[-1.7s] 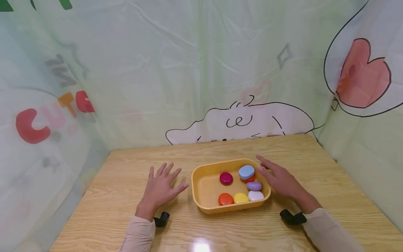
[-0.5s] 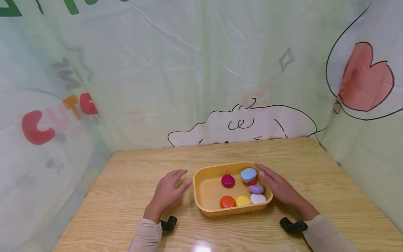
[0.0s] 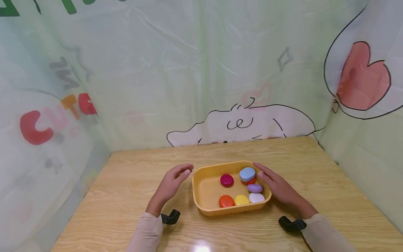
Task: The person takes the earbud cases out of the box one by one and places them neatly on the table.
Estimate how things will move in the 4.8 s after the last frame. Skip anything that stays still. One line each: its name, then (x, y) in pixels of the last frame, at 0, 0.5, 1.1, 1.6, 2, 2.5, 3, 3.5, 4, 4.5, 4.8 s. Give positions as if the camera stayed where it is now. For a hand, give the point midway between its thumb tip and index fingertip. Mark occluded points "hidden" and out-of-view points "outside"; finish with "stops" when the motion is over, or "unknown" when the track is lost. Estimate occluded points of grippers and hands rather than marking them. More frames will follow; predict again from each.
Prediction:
orange round earbud case: (227, 202) (227, 202) (227, 202) (227, 202) (227, 202) (227, 202) (227, 203) (227, 202) (227, 195) (227, 184) (227, 182)
left hand: (201, 168) (212, 168) (230, 171) (238, 183) (240, 191) (239, 198) (238, 198) (236, 198) (236, 191) (240, 182) (237, 178)

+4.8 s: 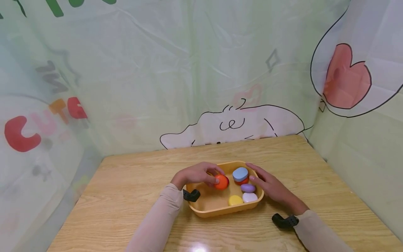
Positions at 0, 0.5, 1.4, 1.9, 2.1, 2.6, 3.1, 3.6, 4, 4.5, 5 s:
orange round earbud case: (220, 182) (213, 175) (200, 171) (193, 168) (190, 167) (180, 167) (174, 172) (173, 177) stops
left hand: (231, 178) (224, 173) (211, 171) (205, 168) (201, 166) (191, 167) (185, 172) (183, 175) stops

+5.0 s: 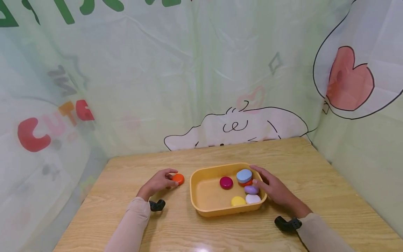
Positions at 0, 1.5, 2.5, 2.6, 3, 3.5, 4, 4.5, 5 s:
left hand: (188, 177) (201, 159) (225, 165) (227, 166) (230, 169) (235, 174) (236, 181) (239, 185) (241, 188)

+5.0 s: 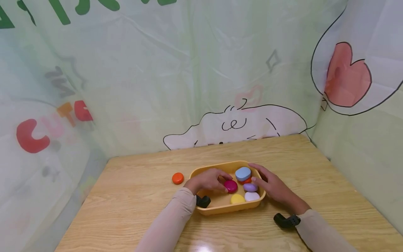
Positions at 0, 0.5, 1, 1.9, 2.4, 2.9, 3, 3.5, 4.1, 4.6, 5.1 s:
magenta round earbud case: (230, 186) (230, 187) (228, 183) (223, 175) (215, 171) (206, 169) (203, 168) (186, 169) (168, 175) (163, 178) (164, 179)
left hand: (240, 186) (240, 188) (237, 183) (235, 176) (227, 172) (217, 169) (215, 168) (198, 168) (180, 174) (174, 176) (175, 177)

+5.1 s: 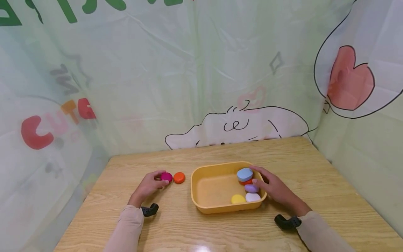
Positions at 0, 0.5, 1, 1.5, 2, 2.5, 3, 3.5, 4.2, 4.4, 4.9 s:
left hand: (177, 176) (176, 176) (175, 177) (181, 169) (194, 168) (203, 166) (219, 166) (230, 174) (244, 186) (248, 192) (249, 197)

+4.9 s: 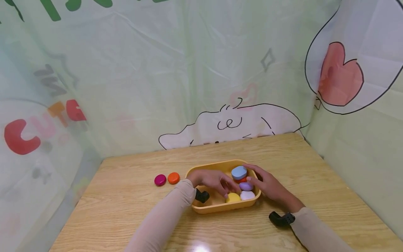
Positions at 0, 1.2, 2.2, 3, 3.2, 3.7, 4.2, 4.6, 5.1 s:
yellow round earbud case: (233, 198) (232, 196) (231, 184) (221, 173) (218, 175) (206, 171) (192, 171) (181, 175) (173, 180)
left hand: (243, 195) (242, 195) (242, 183) (231, 173) (229, 174) (216, 171) (202, 172) (191, 175) (184, 180)

